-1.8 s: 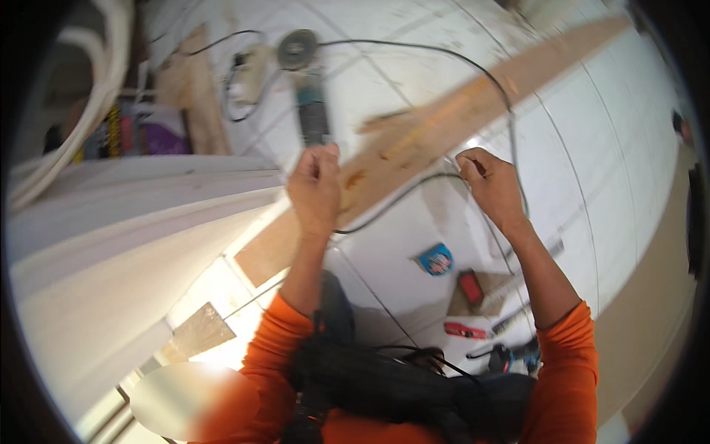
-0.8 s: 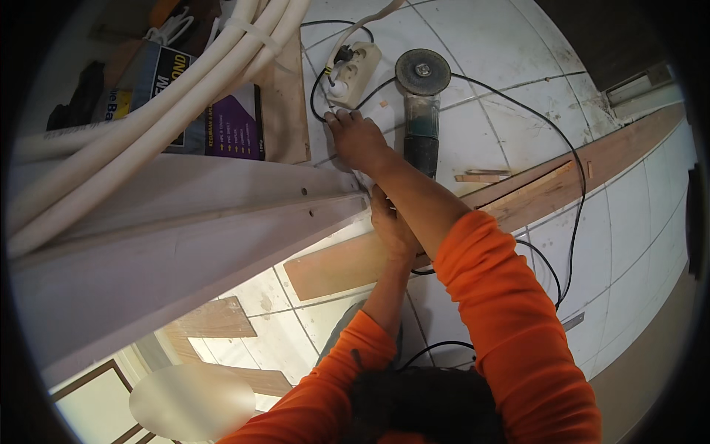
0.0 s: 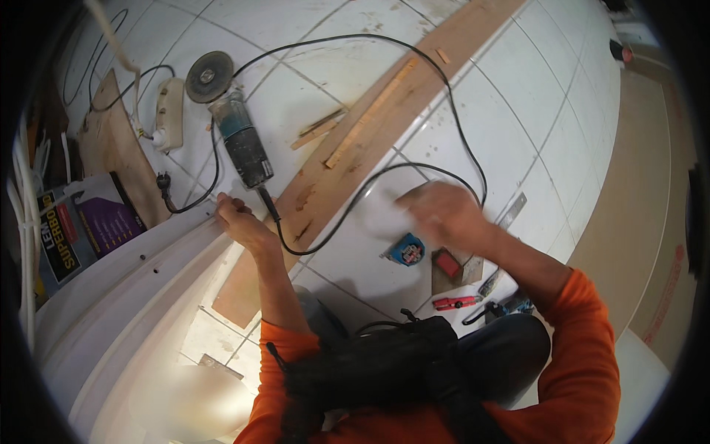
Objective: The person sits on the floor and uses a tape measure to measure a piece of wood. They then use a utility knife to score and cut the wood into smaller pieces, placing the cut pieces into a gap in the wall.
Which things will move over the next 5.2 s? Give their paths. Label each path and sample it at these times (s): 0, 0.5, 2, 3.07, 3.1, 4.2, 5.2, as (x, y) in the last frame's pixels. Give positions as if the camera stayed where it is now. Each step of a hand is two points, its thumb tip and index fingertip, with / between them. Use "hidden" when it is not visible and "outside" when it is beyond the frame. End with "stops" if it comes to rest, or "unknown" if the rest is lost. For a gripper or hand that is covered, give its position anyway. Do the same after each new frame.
red utility knife: (455, 302) (447, 296) (429, 283) (428, 261) (428, 261) (403, 103) (389, 100)
thin wood strip: (369, 113) (369, 113) (369, 113) (369, 113) (369, 113) (373, 94) (371, 94)
left hand: (221, 200)/(232, 194) (321, 192)/(317, 177) (430, 259)/(433, 267) (429, 253)/(435, 255) (429, 253)/(435, 255) (363, 100)/(354, 96) (361, 100)/(356, 100)
right hand: (421, 213)/(411, 207) (461, 294)/(462, 290) (435, 293)/(435, 281) (432, 277)/(439, 268) (432, 276)/(439, 268) (409, 116)/(416, 109) (399, 116)/(404, 110)

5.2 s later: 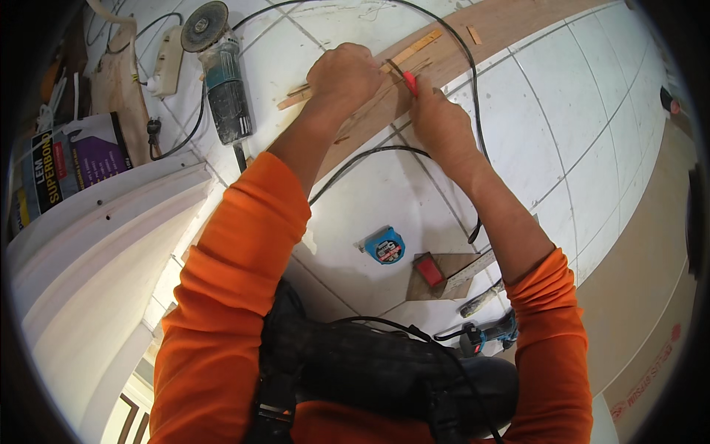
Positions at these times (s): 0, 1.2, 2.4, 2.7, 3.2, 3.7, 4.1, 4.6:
red utility knife: (408, 80) (395, 78) (398, 80) (399, 79) (394, 73) (392, 70) (409, 83) (420, 71)
thin wood strip: (385, 68) (390, 67) (390, 64) (397, 63) (393, 60) (397, 57) (388, 65) (391, 66)
right hand: (417, 101)/(425, 95) (410, 107)/(413, 93) (416, 107)/(416, 98) (417, 106)/(415, 92) (415, 102)/(417, 91) (406, 97)/(406, 91) (418, 103)/(424, 95) (420, 83)/(431, 83)

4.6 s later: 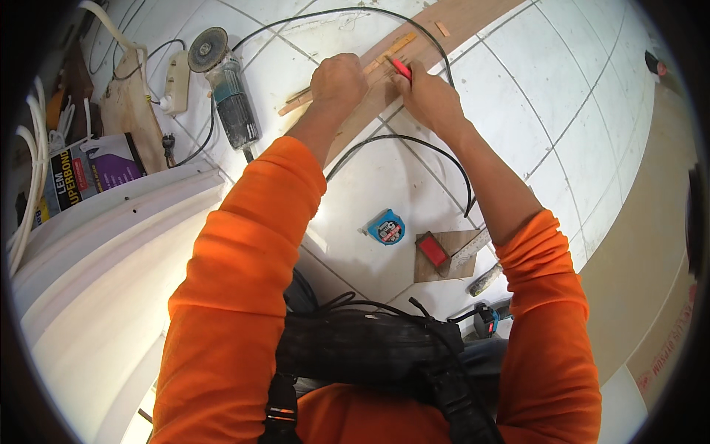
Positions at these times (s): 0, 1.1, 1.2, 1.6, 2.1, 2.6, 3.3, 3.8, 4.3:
red utility knife: (401, 68) (380, 79) (382, 80) (388, 84) (442, 138) (454, 225) (454, 225) hidden hidden
thin wood strip: (373, 67) (378, 66) (379, 64) (380, 67) (387, 62) (399, 160) (281, 163) (292, 168) (257, 172)
left hand: (362, 73)/(354, 76) (364, 76)/(357, 75) (364, 77)/(358, 75) (371, 75)/(363, 73) (373, 80)/(368, 70) (396, 168)/(399, 148) (411, 164)/(399, 155) (397, 145)/(381, 145) (351, 195)/(353, 188)
right hand: (400, 78)/(410, 77) (389, 94)/(395, 94) (390, 96)/(398, 96) (397, 105)/(402, 99) (451, 151)/(459, 133) (428, 167)/(437, 159) (431, 160)/(442, 148) (410, 149)/(416, 150) (419, 165)/(409, 159)

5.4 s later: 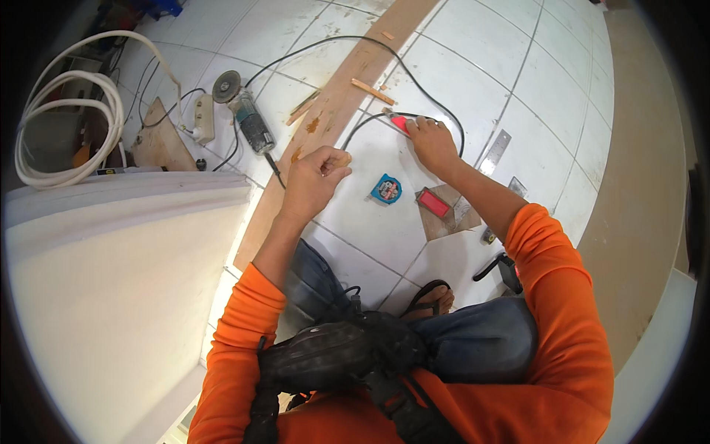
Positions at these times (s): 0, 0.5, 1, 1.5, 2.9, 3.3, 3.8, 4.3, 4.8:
red utility knife: (401, 123) (379, 139) (348, 160) (402, 107) (363, 159) (405, 141) (417, 171) stops
thin wood strip: (342, 162) (328, 151) (324, 150) (322, 155) (330, 156) (331, 179) (374, 206) (421, 141) (452, 124)
left hand: (346, 171)/(342, 157) (326, 162)/(322, 149) (321, 164)/(316, 147) (328, 161)/(328, 145) (327, 168)/(325, 155) (326, 159)/(322, 147) (348, 161)/(343, 155) (276, 224)/(267, 206) (276, 234)/(266, 211)
right hand: (413, 141)/(415, 128) (378, 155)/(377, 138) (364, 166)/(359, 151) (411, 120)/(410, 107) (372, 158)/(365, 145) (415, 154)/(417, 140) (358, 186)/(369, 174) (420, 132)/(426, 129) (470, 122)/(474, 114)

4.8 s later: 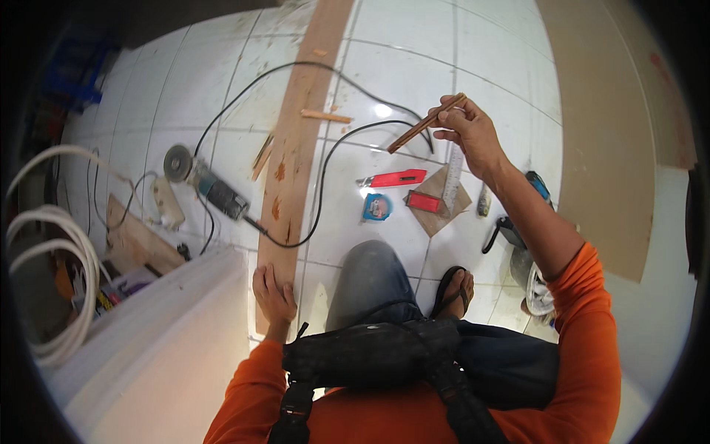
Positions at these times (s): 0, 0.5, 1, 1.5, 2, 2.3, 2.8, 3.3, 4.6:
thin wood strip: (425, 123) (591, 322) (539, 374) (537, 355) (516, 345) (534, 351) (536, 357) (530, 348) (535, 349)
left hand: (287, 284)/(269, 267) (275, 259)/(265, 243) (301, 265)/(298, 250) (535, 349)/(534, 346) (522, 340)/(518, 340) (529, 354)/(533, 348) (522, 338)/(526, 332) (514, 343)/(513, 340) (525, 342)/(515, 337)
right hand: (443, 116)/(442, 105) (596, 331)/(602, 323) (542, 378)/(545, 379) (540, 361)/(543, 360) (507, 360)/(513, 357) (530, 367)/(536, 368) (542, 363)/(545, 361) stops

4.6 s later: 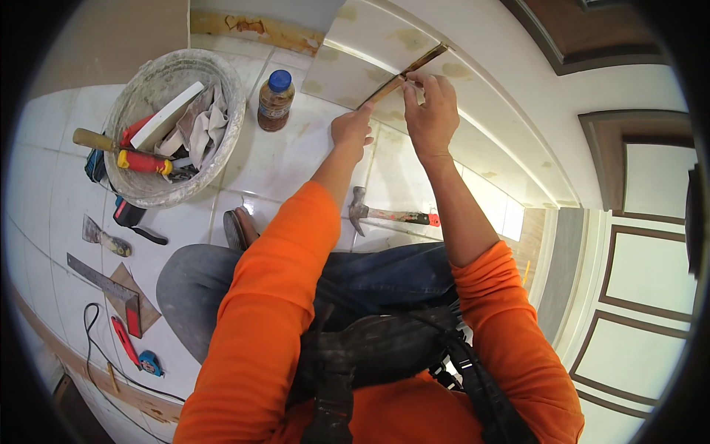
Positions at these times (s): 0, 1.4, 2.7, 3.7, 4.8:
thin wood strip: (385, 91) (383, 91) (390, 151) (382, 195) (386, 225)
left hand: (372, 104)/(365, 116) (373, 103)/(369, 115) (368, 128)/(367, 126) (389, 185)/(383, 172) (398, 203)/(390, 196)
right hand: (405, 84)/(411, 79) (399, 83)/(405, 81) (422, 192)/(429, 186) (411, 190)/(414, 170) (412, 189)/(401, 184)

